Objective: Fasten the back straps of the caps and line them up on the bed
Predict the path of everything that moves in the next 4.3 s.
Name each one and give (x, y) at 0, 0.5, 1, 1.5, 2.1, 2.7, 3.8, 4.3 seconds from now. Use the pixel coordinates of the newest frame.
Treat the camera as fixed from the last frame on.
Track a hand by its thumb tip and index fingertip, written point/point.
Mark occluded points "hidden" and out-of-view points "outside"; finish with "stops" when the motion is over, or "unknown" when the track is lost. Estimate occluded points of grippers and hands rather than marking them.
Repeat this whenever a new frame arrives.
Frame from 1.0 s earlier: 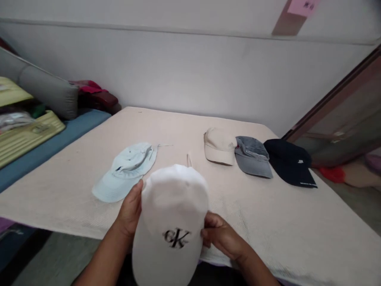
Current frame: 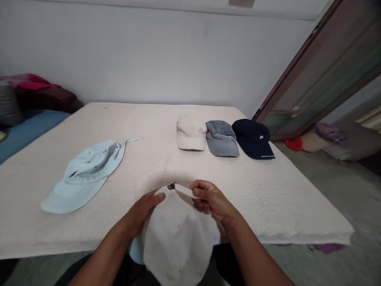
white CK baseball cap: (177, 237) (173, 242) (174, 245) (176, 246) (177, 249) stops
left hand: (163, 195)/(172, 195) (163, 192)/(167, 196) (166, 195)/(169, 197) (171, 202)/(170, 205) (173, 203)/(172, 207) (173, 201)/(174, 205) (175, 204)/(177, 211) (176, 205)/(178, 209)
right hand: (194, 189)/(194, 191) (192, 194)/(190, 194) (191, 207)/(186, 206) (190, 194)/(190, 193) (186, 200)/(187, 202) (186, 201)/(189, 204) (182, 202)/(184, 210) (181, 203)/(184, 211)

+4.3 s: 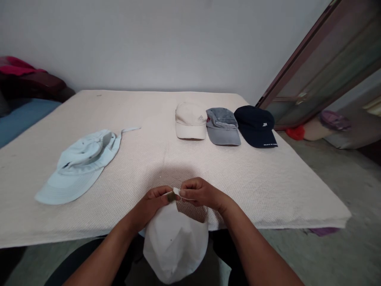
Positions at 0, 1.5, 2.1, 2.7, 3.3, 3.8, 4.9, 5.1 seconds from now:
white CK baseball cap: (176, 240) (175, 243) (175, 242) (176, 242) (176, 243) (177, 244) (158, 203) (162, 190)
left hand: (174, 195)/(177, 198) (177, 200)/(180, 203) (176, 200)/(179, 199) (174, 201)/(175, 202) (174, 204)/(174, 196) (173, 205)/(180, 196) unknown
right hand: (179, 193)/(182, 200) (178, 199)/(177, 197) (174, 193)/(172, 192) (178, 196)/(181, 196) (178, 200)/(171, 194) (172, 198)/(173, 196) (203, 196)/(193, 193) (221, 206)/(208, 195)

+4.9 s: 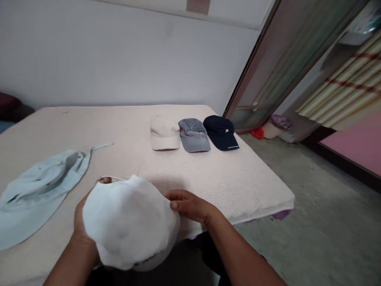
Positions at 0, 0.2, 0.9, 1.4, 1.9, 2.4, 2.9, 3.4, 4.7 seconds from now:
white CK baseball cap: (130, 222) (136, 207) (235, 171) stops
light blue polo baseball cap: (39, 193) (39, 193) (39, 193) (39, 193) (39, 193) (39, 193) (70, 191) (131, 194) (105, 273)
right hand: (170, 206)/(162, 204) (185, 212)/(176, 203) (265, 172)/(259, 171) (215, 171)/(212, 168) (142, 194)/(136, 197) (124, 204)/(118, 208) (126, 186)/(119, 192) (157, 184)/(149, 182) (152, 197)/(148, 200)

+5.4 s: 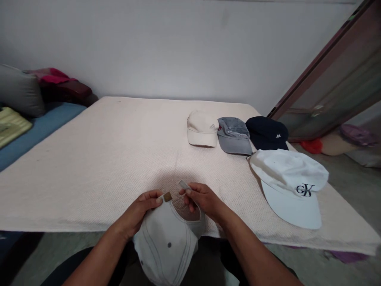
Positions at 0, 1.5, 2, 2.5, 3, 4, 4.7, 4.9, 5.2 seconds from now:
light blue polo baseball cap: (167, 241) (166, 246) (166, 245) (167, 248) stops
left hand: (163, 200)/(165, 197) (167, 203)/(167, 203) (167, 202)/(166, 203) (168, 205)/(167, 207) (169, 207)/(166, 212) (168, 205)/(165, 210) (168, 203)/(166, 208) (169, 204)/(170, 209) (168, 203)/(171, 212)
right hand: (185, 190)/(181, 195) (175, 205)/(180, 214) (172, 204)/(180, 212) (173, 210)/(178, 215) (173, 211)/(178, 216) (171, 206)/(175, 213) (173, 205)/(176, 208) (172, 205)/(172, 205) (173, 206)/(173, 206)

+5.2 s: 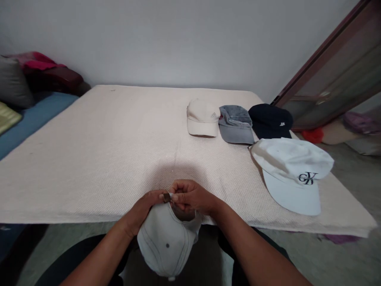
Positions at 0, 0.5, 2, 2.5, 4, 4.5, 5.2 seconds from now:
light blue polo baseball cap: (168, 238) (169, 238) (169, 235) (173, 238) (187, 212) (235, 171) (239, 173)
left hand: (168, 194)/(172, 202) (170, 197)/(174, 199) (163, 194)/(167, 192) (171, 200)/(175, 197) (155, 169)/(155, 171) (199, 154)/(206, 152) (199, 165)/(198, 163)
right hand: (173, 197)/(173, 197) (173, 199)/(166, 193) (176, 193)/(173, 192) (176, 198)/(169, 192) (204, 212)/(191, 205) (243, 149)/(239, 147) unknown

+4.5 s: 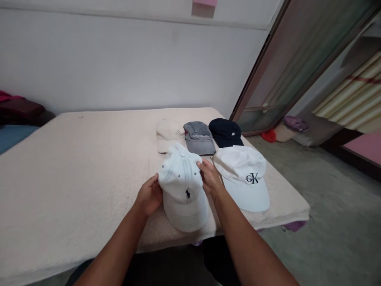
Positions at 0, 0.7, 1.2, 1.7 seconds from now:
light blue polo baseball cap: (183, 188) (189, 188) (173, 204) (173, 204)
left hand: (160, 174)/(168, 171) (163, 184)/(163, 182) (118, 237)/(118, 226) unknown

